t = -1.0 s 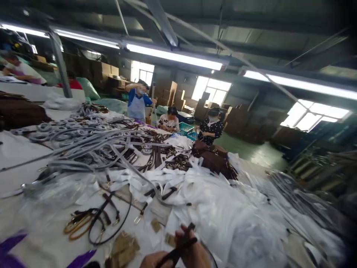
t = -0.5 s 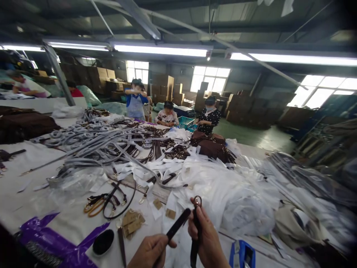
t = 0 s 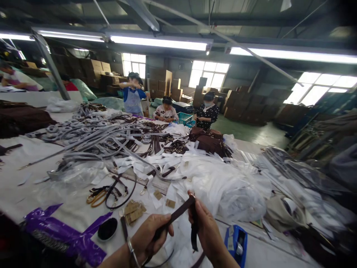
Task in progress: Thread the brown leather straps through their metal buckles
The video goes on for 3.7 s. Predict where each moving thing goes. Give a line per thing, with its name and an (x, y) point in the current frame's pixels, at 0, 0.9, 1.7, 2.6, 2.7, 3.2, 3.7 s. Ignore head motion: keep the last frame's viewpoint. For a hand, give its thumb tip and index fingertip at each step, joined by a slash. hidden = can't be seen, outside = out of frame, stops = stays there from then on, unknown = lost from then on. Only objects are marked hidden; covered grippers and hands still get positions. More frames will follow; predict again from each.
brown leather strap with holes: (170, 219) (171, 232) (197, 202) (178, 209) (179, 211) (178, 210) (184, 221)
brown leather strap with metal buckle: (194, 229) (212, 245) (194, 257) (198, 244) (198, 243) (198, 243) (192, 249)
left hand: (169, 212)/(173, 235) (166, 227)/(169, 242) (200, 213)/(193, 207) (178, 201)/(186, 201) (175, 199)/(187, 204) (173, 199)/(183, 201) (184, 223)/(191, 223)
right hand: (198, 203)/(190, 195) (218, 208)/(211, 204) (190, 213)/(185, 212) (190, 216)/(187, 202) (190, 217)/(185, 203) (193, 217)/(189, 203) (186, 220)/(182, 205)

